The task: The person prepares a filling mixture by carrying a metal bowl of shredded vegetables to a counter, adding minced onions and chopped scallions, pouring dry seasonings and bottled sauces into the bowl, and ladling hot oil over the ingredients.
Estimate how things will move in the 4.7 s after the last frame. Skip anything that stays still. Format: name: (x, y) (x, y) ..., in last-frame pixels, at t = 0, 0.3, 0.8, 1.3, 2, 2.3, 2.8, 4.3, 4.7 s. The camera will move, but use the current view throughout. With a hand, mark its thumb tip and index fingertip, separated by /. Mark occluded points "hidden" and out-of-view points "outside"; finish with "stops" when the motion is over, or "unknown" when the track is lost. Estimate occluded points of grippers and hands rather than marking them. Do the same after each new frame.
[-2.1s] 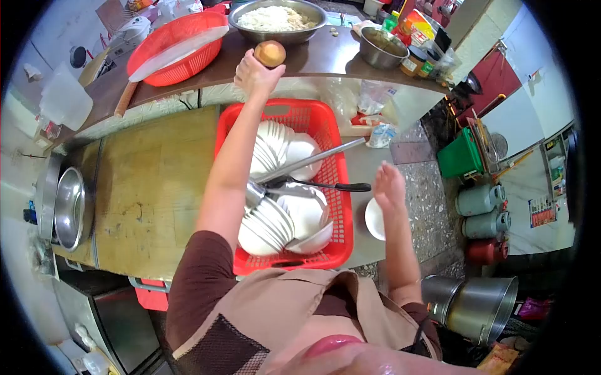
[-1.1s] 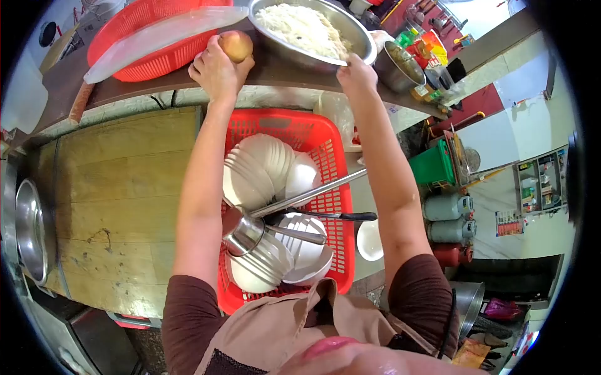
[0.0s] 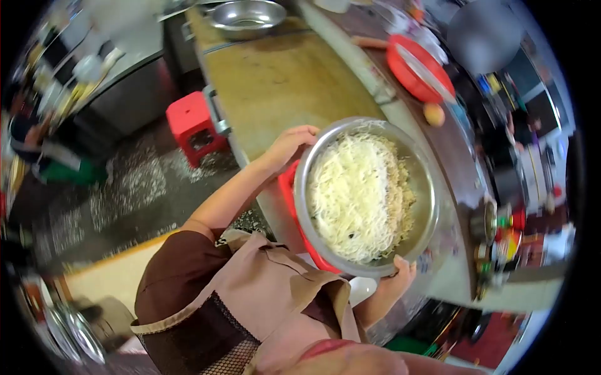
large metal bowl of shredded vegetables: (366, 197) (242, 175) (106, 136) (73, 147) (28, 198) (24, 186) (25, 171) (20, 221) hidden
left hand: (316, 140)/(324, 137) (174, 144)/(177, 149) (76, 162)/(77, 166) (63, 182)/(64, 186) (29, 231)/(29, 233) (22, 214)/(23, 215) (21, 197)/(22, 199) (21, 245)/(21, 247) unknown
right hand: (401, 259)/(406, 246) (305, 213)/(304, 195) (138, 117)/(140, 117) (88, 112)/(89, 115) (27, 170)/(30, 171) (26, 158)/(30, 157) (28, 144)/(31, 145) (17, 198)/(20, 197) unknown

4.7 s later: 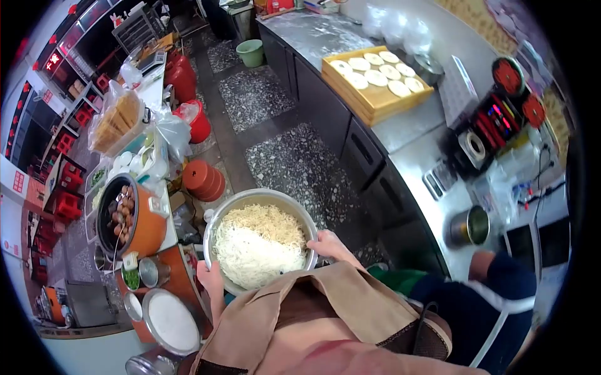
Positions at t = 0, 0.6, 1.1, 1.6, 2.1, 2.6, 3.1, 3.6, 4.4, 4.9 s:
large metal bowl of shredded vegetables: (260, 243) (237, 102) (222, 58) (230, 24) (271, 9) (282, 16) (272, 1) stops
left hand: (216, 264)/(214, 266) (196, 100)/(194, 102) (193, 54)/(192, 56) (208, 19)/(207, 20) outside/(254, 1) outside outside outside outside outside
right hand: (309, 244)/(317, 244) (262, 88)/(265, 93) (244, 40)/(246, 44) (240, 12)/(242, 14) (275, 4)/(276, 6) (283, 3)/(286, 7) outside outside (247, 14)/(247, 15) (280, 8)/(282, 12)

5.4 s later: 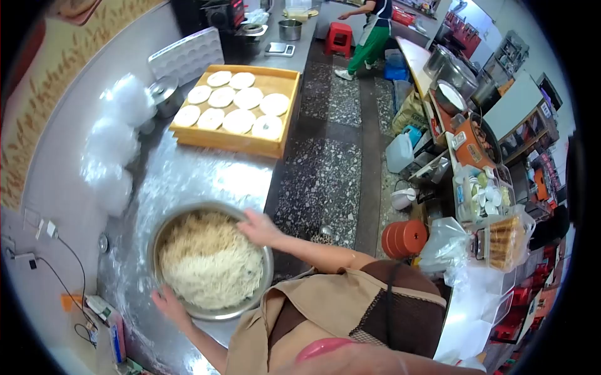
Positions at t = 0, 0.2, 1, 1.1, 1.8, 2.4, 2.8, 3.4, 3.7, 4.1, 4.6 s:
large metal bowl of shredded vegetables: (210, 261) (306, 166) (360, 62) (359, 53) (342, 28) (320, 21) (308, 19) (291, 13) (296, 12) stops
stainless steel fridge door: hidden hidden hidden hidden hidden hidden hidden hidden (315, 22) (311, 36) (332, 40)
left hand: (163, 286)/(160, 290) (238, 179)/(238, 182) (328, 51)/(330, 52) (328, 40)/(330, 42) (318, 25)/(320, 26) (301, 22)/(305, 24) (292, 23)/(293, 24) (285, 17)/(285, 18) (299, 21)/(298, 23) (346, 36)/(345, 37) (349, 43)/(348, 47)
right hand: (240, 225)/(240, 214) (342, 152)/(345, 151) (386, 68)/(389, 71) (384, 59)/(387, 62) (357, 27)/(358, 28) (331, 12)/(331, 12) (317, 10)/(316, 10) outside (322, 19)/(321, 20) (316, 23)/(313, 23) (360, 31)/(358, 31)

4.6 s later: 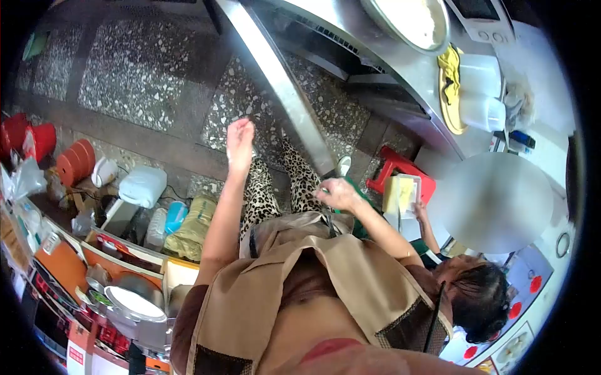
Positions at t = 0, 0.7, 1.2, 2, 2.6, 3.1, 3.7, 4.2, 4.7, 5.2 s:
stainless steel fridge door: (280, 80) (180, 81) (159, 85) (169, 94) (157, 77) (179, 44) (202, 29) outside stops
steel pot of minced onions: hidden hidden hidden hidden hidden (279, 5) (264, 67) (315, 131) (389, 118) (399, 32)
left hand: (249, 124)/(244, 119) (183, 130)/(164, 114) (167, 128)/(149, 111) (183, 125)/(164, 111) (180, 129)/(159, 112) (187, 171)/(153, 162) (201, 145)/(178, 134) (273, 170)/(246, 140) (359, 157)/(347, 118) (331, 98)/(276, 4)
right hand: (316, 193)/(324, 189) (283, 113)/(284, 113) (272, 127)/(273, 128) (257, 138)/(259, 137) (267, 101)/(269, 101) (315, 30)/(320, 25) (309, 68)/(311, 67) (345, 179)/(340, 172) (398, 85)/(400, 71) outside

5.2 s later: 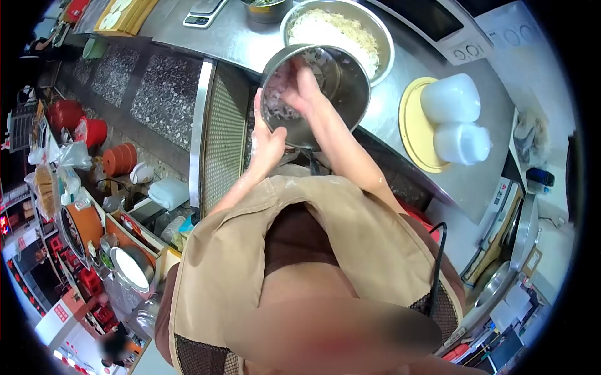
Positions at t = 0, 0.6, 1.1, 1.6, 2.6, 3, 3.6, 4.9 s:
steel pot of minced onions: (315, 97) (367, 80) (361, 71) (386, 65) (404, 93) (401, 83) (407, 79) (340, 41)
left hand: (279, 130)/(260, 93) (356, 117)/(336, 93) (347, 104)/(333, 84) (359, 84)/(352, 60) (370, 96)/(374, 70) (363, 84)/(369, 55) (369, 85)/(373, 51) (326, 73)/(308, 53)
right hand: (291, 55)/(278, 57) (424, 58)/(417, 58) (414, 58)/(411, 56) (380, 42)/(380, 46) (409, 77)/(411, 74) (398, 71)/(400, 69) (367, 66)/(374, 70) (403, 59)/(406, 60)

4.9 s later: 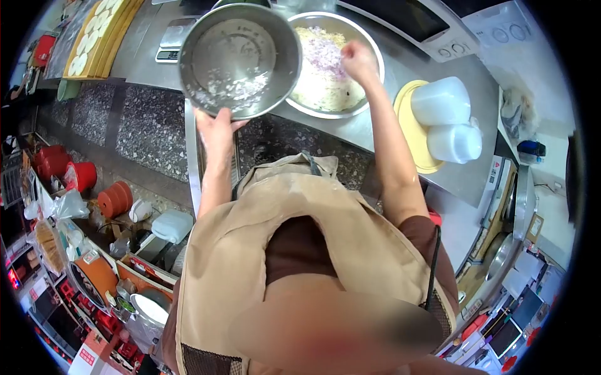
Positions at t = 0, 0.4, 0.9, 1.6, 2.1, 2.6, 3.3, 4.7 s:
steel pot of minced onions: (239, 62) (262, 64) (277, 54) (286, 58) (315, 42) (329, 30) (338, 28) (321, 14)
left hand: (229, 111)/(206, 90) (241, 109)/(219, 91) (225, 63)/(220, 26) (231, 67)/(225, 24) (259, 58)/(248, 14) (279, 51)/(265, 9) (291, 45)/(285, 3) (280, 35)/(254, 4)
right hand: (340, 51)/(345, 51) (316, 59)/(323, 59) (290, 33)/(286, 24) (286, 61)/(285, 58) (299, 38)/(298, 32) (299, 52)/(300, 48) (312, 52)/(311, 48) (298, 69)/(291, 51)

